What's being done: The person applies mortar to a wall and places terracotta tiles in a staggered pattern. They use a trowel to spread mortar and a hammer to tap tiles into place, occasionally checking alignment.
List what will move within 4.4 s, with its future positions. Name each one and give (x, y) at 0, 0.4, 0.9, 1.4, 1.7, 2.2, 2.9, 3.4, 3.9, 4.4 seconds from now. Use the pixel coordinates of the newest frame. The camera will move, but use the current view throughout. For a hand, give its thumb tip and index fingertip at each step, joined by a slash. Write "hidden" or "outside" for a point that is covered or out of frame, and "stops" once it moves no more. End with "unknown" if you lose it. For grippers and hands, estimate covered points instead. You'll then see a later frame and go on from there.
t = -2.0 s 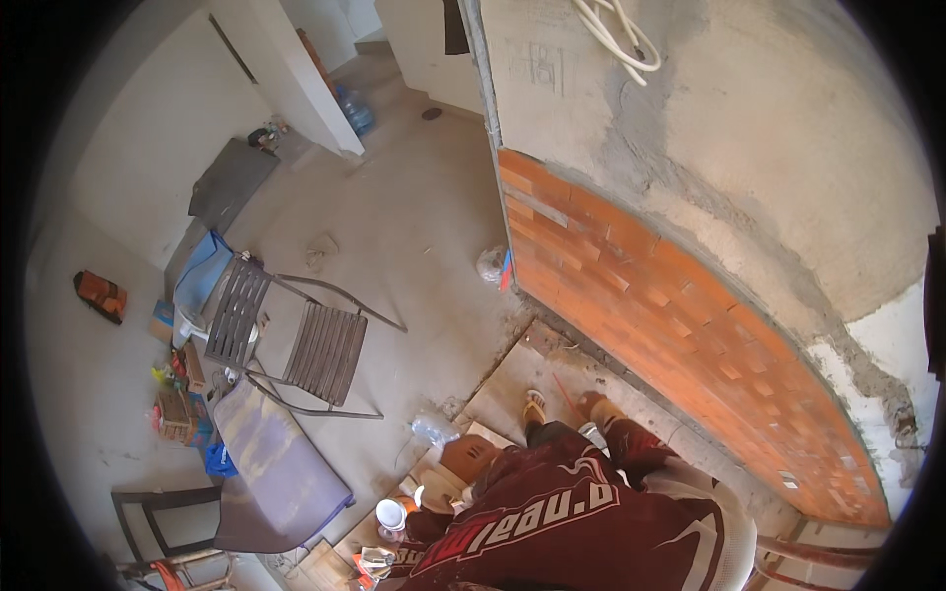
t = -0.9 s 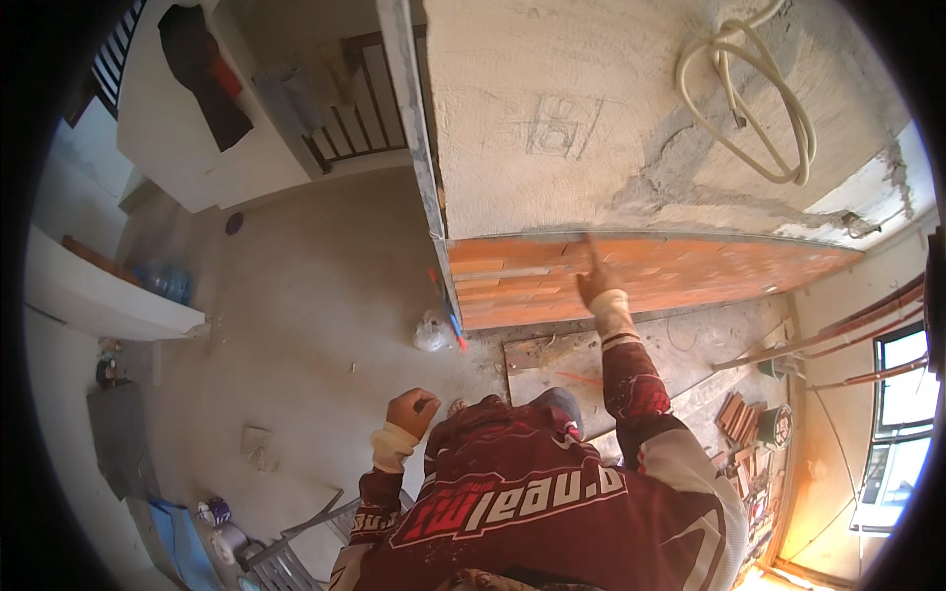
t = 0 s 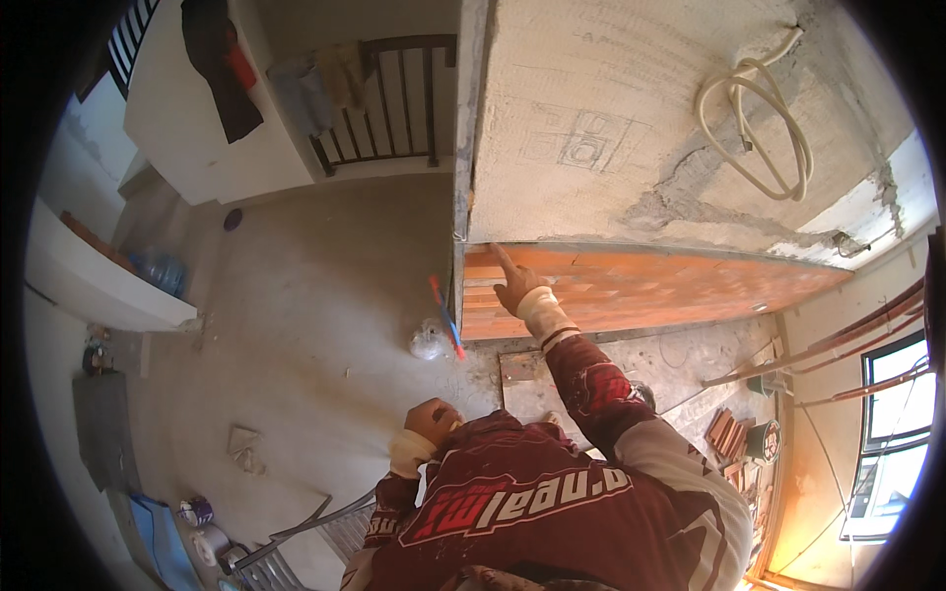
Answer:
left hand: (457, 412)/(452, 413) (488, 418)/(482, 417) (502, 424)/(493, 423) (487, 437)/(484, 433) (451, 457)/(448, 459) (444, 438)/(437, 440) (427, 468)/(429, 474) (436, 457)/(437, 463) (455, 387)/(457, 369) (470, 368)/(470, 352)
right hand: (498, 287)/(499, 245) (605, 283)/(617, 247) (634, 281)/(643, 247) (600, 340)/(619, 313) (559, 492)/(571, 484) (525, 450)/(527, 453) (517, 499)/(515, 504) (559, 488)/(558, 492) (548, 511)/(552, 516) (565, 512)/(566, 518)

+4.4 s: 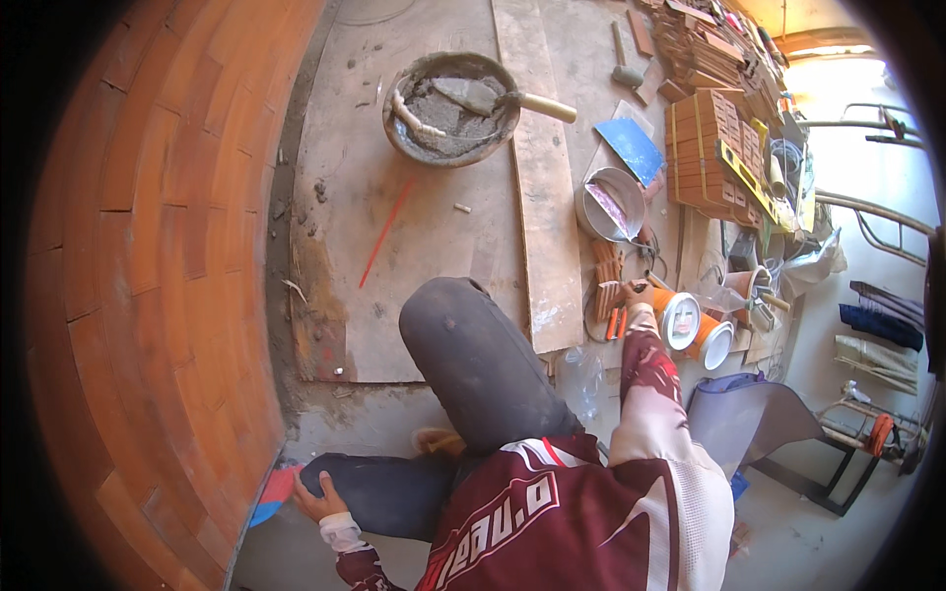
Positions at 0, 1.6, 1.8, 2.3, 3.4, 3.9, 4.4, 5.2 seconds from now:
short terracotta tile: hidden (241, 492) (250, 490) (270, 452) (210, 511) hidden hidden hidden
left hand: (320, 475)/(292, 471) (253, 513)/(231, 494) (265, 495)/(238, 483) (271, 444)/(258, 439) (237, 536)/(225, 515) unknown
right hand: (620, 283)/(630, 282) (266, 497)/(255, 483) (294, 493)/(276, 471) (289, 450)/(296, 443) (207, 506)/(196, 489) unknown

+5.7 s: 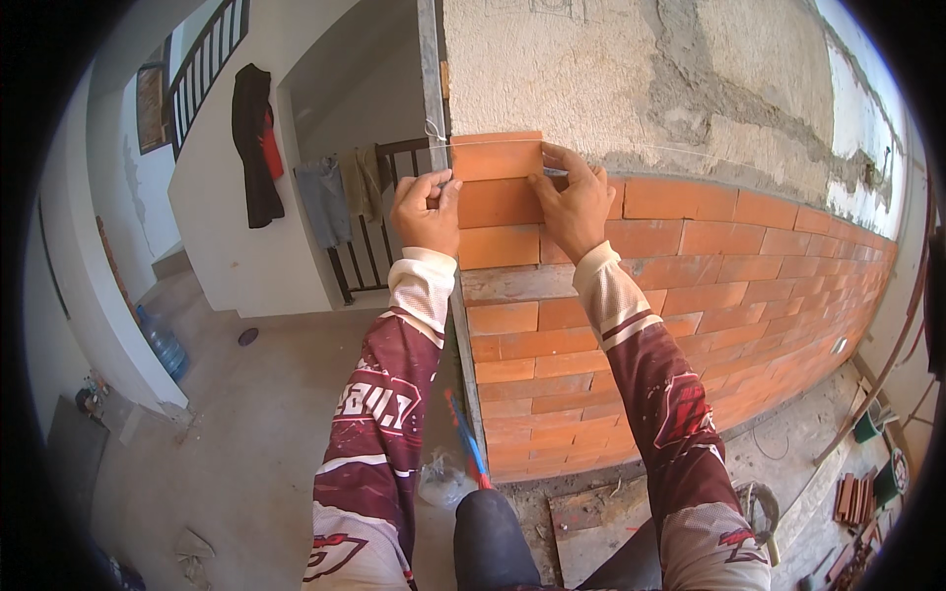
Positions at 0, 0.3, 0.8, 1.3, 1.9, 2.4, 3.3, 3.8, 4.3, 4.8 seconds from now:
left hand: (458, 183)/(449, 177) (454, 184)/(444, 179) (452, 181)/(437, 169) (449, 184)/(437, 169) (453, 181)/(438, 170) (453, 178)/(439, 170) (449, 180)/(435, 170) (595, 471)/(586, 427) (549, 465)/(561, 470) (576, 395)/(577, 375)
right hand: (537, 177)/(547, 153) (545, 174)/(548, 156) (546, 172)/(547, 165) (554, 177)/(545, 160) (550, 181)/(543, 163) (562, 186)/(548, 165) (550, 183)/(545, 162) (566, 429)/(553, 416) (536, 514)/(548, 480) (631, 496)/(637, 489)

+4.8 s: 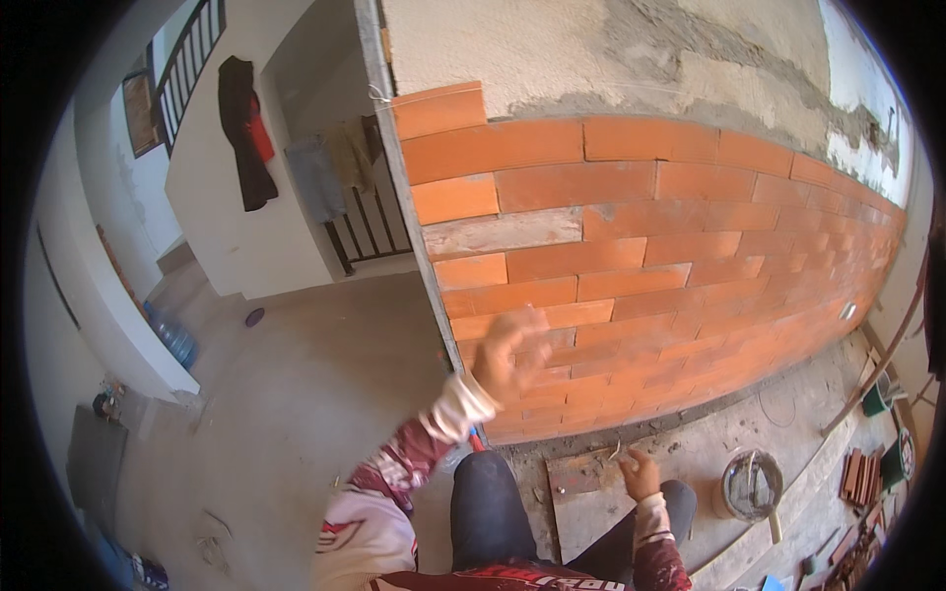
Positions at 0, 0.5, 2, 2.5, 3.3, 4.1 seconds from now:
left hand: (545, 348)/(544, 326) (410, 119)/(413, 77) (378, 100)/(379, 100) (392, 95)/(390, 94) (382, 88)/(388, 82) (386, 83)/(388, 81)
right hand: (622, 459)/(629, 452) (642, 482)/(651, 477) (561, 276)/(564, 249) (482, 116)/(497, 113) (496, 100)/(503, 109) (493, 100)/(500, 112)

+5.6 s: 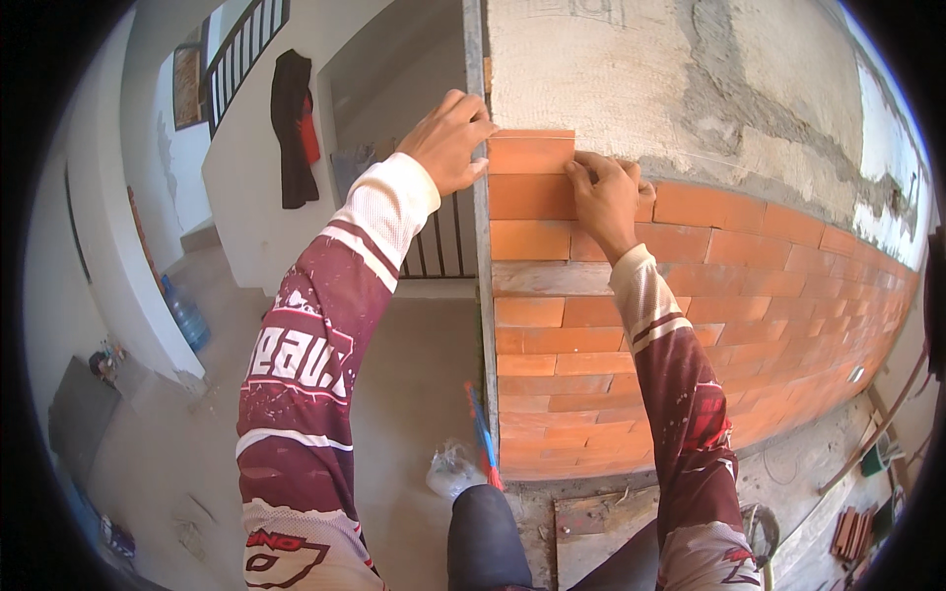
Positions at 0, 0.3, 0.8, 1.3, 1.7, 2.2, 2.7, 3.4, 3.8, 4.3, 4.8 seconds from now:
short terracotta tile: (532, 152) (533, 150) (533, 150) (529, 151) (525, 148) (525, 149) (523, 150) (526, 150) (522, 145) (577, 389) (592, 535)
left hand: (481, 155)/(493, 131) (487, 164)/(493, 129) (489, 168)/(492, 131) (471, 171)/(445, 140) (486, 171)/(477, 169) (486, 173)/(473, 171) (485, 173)/(473, 172) (487, 174)/(476, 171) (482, 173)/(472, 172) (430, 159)/(428, 155) (570, 507)/(570, 524)
right hand: (573, 166)/(575, 159) (569, 168)/(579, 161) (569, 169)/(580, 164) (570, 171)/(577, 164) (569, 171)/(577, 166) (567, 174)/(577, 168) (566, 172)/(575, 165) (567, 161)/(574, 160) (568, 143)/(576, 168) (634, 273)/(620, 284) (631, 541)/(629, 542)

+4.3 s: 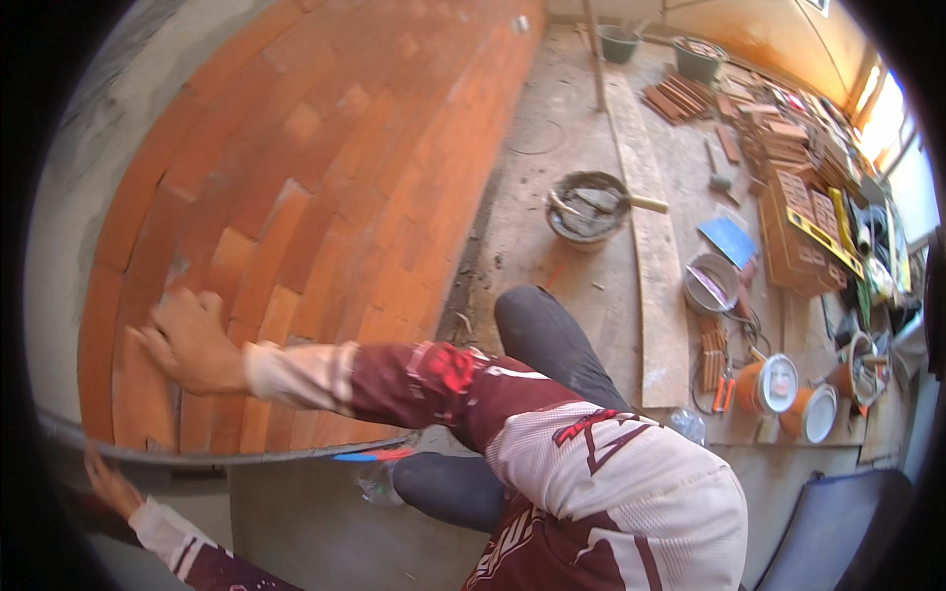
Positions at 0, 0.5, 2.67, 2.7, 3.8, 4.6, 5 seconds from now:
short terracotta tile: (270, 408) (472, 396) (495, 415) stops
wooden-handled trowel: (618, 199) (618, 199) (597, 155) (597, 153) (582, 139) (572, 149) (576, 176)
left hand: (87, 447)/(87, 439) (434, 405)/(457, 406) (483, 421)/(489, 416) stops
right hand: (146, 336)/(162, 343) (488, 371)/(491, 368) (600, 207)/(608, 181) (598, 206)/(606, 180) (579, 188)/(586, 163) (577, 192)/(580, 169) (583, 206)/(588, 194)

